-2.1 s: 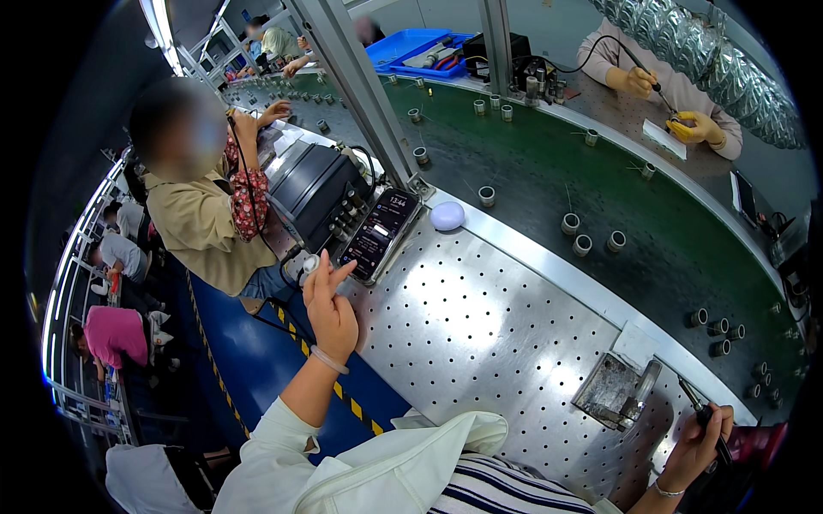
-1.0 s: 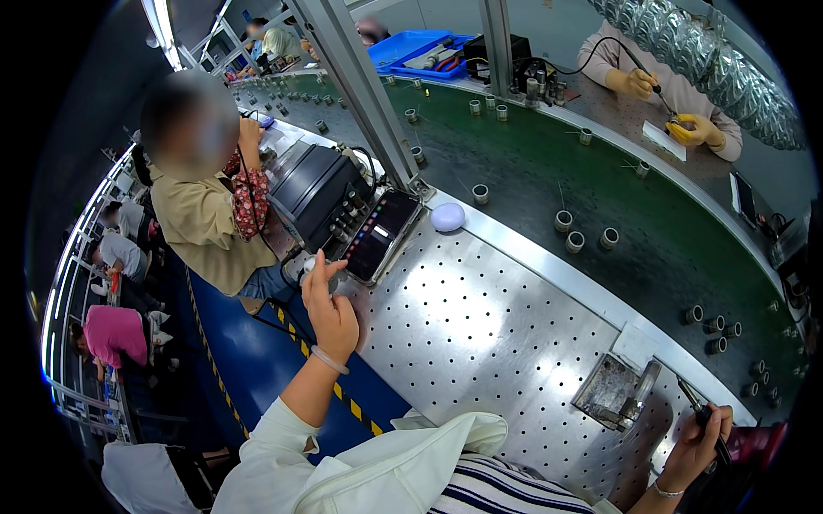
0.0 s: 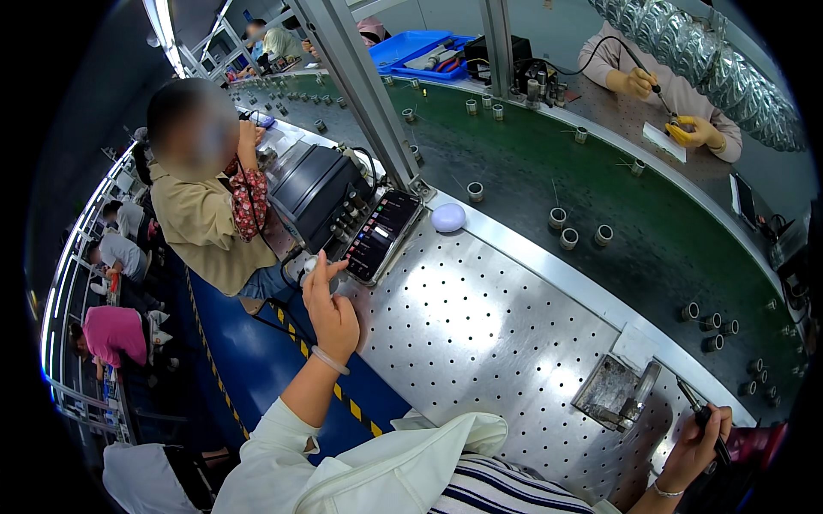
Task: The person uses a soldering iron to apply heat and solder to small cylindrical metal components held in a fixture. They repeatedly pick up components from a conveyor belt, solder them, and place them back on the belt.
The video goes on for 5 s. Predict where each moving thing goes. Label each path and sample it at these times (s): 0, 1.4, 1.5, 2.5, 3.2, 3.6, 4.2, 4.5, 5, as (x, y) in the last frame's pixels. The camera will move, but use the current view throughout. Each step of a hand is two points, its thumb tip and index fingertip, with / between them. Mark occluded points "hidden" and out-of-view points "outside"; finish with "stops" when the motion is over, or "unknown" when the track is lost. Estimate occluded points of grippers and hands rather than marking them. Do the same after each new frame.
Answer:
small metal cylinder with wire leads: (568, 239) (568, 239) (568, 239) (568, 239) (568, 239) (568, 239) (568, 239) (589, 223) (691, 353)
left hand: (334, 299)/(324, 250) (379, 265)/(350, 209) (380, 264)/(348, 208) (404, 250)/(352, 177) (356, 294)/(318, 253) (362, 290)/(330, 244) (543, 230)/(520, 213) (540, 227)/(524, 219) (641, 352)/(640, 356)

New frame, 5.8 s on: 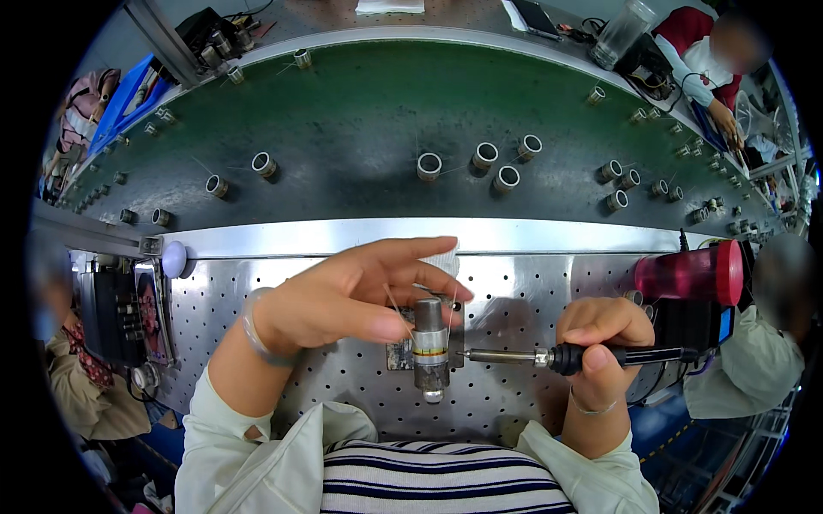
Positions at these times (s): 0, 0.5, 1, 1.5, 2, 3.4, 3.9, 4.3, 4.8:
black-handled soldering iron: (570, 359) (554, 356) (556, 364) (554, 361) (553, 366) (575, 362) (564, 359) (565, 356) (561, 364)
small metal cylinder with wire leads: (431, 344) (431, 341) (433, 341) (436, 338) (440, 336) (449, 335) stops
left hand: (411, 333)/(454, 241) (422, 349)/(459, 302) (428, 357)/(436, 333) (427, 356)/(429, 333) (423, 366)/(423, 347) (433, 358)/(475, 260) (437, 351)/(469, 254) stops
right hand: (580, 351)/(580, 336) (561, 360)/(569, 335) (566, 364)/(569, 340) (560, 367)/(564, 339) (553, 378)/(563, 345) (578, 372)/(585, 343) (567, 370)/(574, 338) (569, 362)/(575, 335) (559, 380)/(571, 349)

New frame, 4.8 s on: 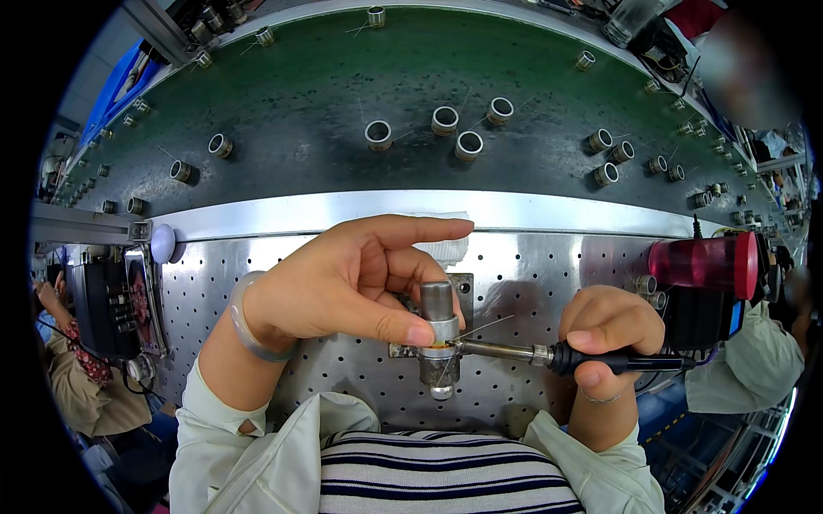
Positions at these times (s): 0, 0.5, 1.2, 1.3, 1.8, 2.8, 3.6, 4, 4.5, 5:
black-handled soldering iron: (566, 357) (570, 357) (570, 362) (570, 363) (605, 337) (600, 313) (583, 357) (578, 362) (580, 364) (582, 367)
small metal cylinder with wire leads: (440, 335) (443, 336) (444, 336) (445, 337) (438, 286) (183, 115) stops
small metal cylinder with wire leads: (220, 145) (220, 145) (220, 145) (220, 145) (220, 145) (269, 166) (459, 354) (459, 348) (467, 348) (472, 347)
left hand: (433, 339)/(466, 230) (436, 343)/(466, 231) (440, 342)/(468, 230) (442, 341)/(468, 231) (425, 278)/(452, 184) (282, 192)/(294, 152) (431, 339)/(460, 274) (435, 354)/(442, 329) (437, 363)/(439, 338) (446, 343)/(490, 252)
right hand: (563, 374)/(577, 341) (567, 372)/(580, 338) (564, 378)/(580, 346) (565, 378)/(581, 345) (620, 343)/(621, 311) (619, 304)/(612, 294) (590, 361)/(597, 337) (577, 370)/(588, 339) (574, 374)/(590, 340) (573, 382)/(592, 351)

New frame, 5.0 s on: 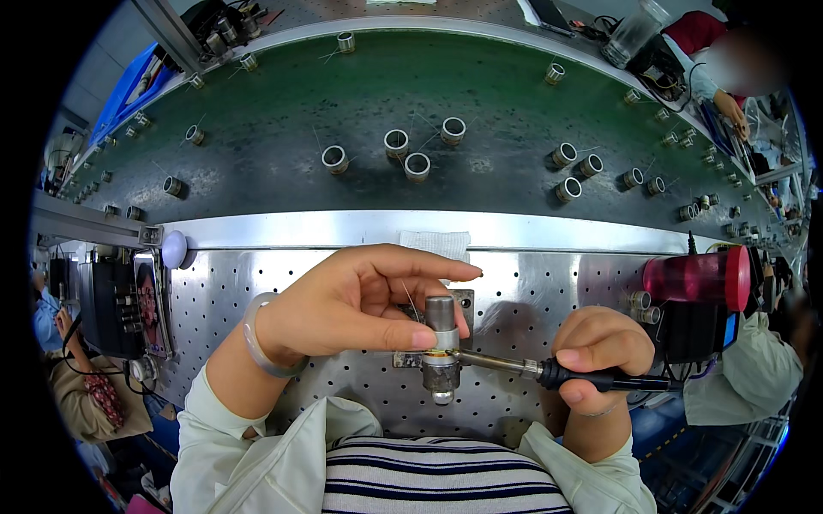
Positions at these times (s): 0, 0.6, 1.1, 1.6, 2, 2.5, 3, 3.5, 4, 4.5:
black-handled soldering iron: (556, 374) (579, 359) (573, 355) (576, 359) (577, 360) (575, 361) (579, 361) (581, 360) (588, 356) (604, 350)
small metal cylinder with wire leads: (442, 347) (448, 346) (455, 343) (458, 343) (460, 342) (463, 342) (469, 341) (473, 341) (479, 340) (484, 339)
left hand: (431, 351)/(472, 270) (428, 347)/(469, 253) (441, 351)/(469, 253) unknown
right hand: (548, 387)/(565, 359) (584, 364)/(592, 337) (574, 363)/(582, 335) (575, 369)/(585, 337) (578, 372)/(586, 341) (570, 376)/(584, 345) (576, 376)/(588, 345) (578, 377)/(590, 346) (586, 371)/(595, 338) (608, 356)/(614, 330)

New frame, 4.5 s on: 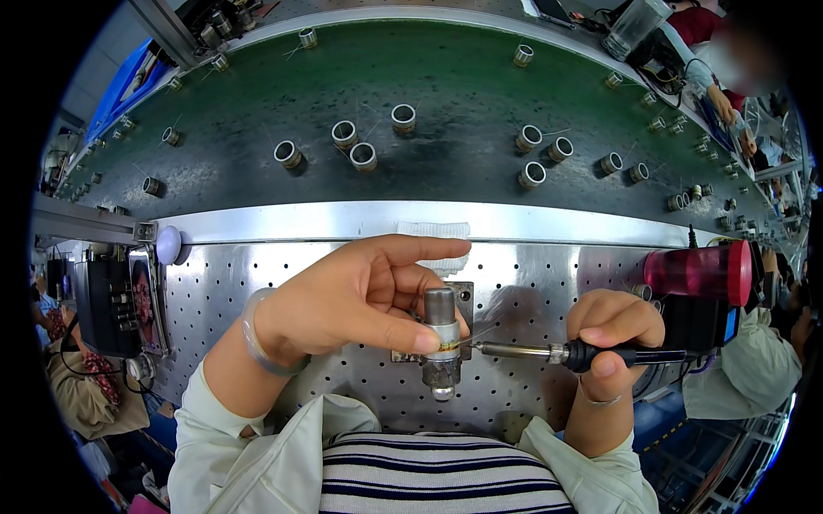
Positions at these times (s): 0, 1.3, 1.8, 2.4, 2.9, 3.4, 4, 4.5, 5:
black-handled soldering iron: (579, 355) (582, 310) (584, 311) (574, 360) (567, 366) (569, 364) (571, 364) (577, 366) (589, 352)
small metal cylinder with wire leads: (442, 339) (189, 124) stops
small metal cylinder with wire leads: (345, 135) (307, 129) (434, 330) (442, 344) (449, 344) (451, 344) (452, 343) stops
left hand: (434, 346)/(466, 251) (331, 153)/(330, 118) (415, 328)/(469, 269) (434, 347)/(477, 271) (430, 362)/(437, 336) (430, 367)/(433, 342) (439, 341)/(488, 267) (445, 359)/(486, 252) (435, 350)/(481, 249)
right hand: (583, 362)/(591, 332) (589, 300)/(585, 299) (598, 305)/(593, 302) (580, 361)/(583, 340) (564, 377)/(575, 346) (565, 376)/(580, 344) (566, 379)/(581, 346) (577, 377)/(590, 349) (593, 359)/(600, 330)

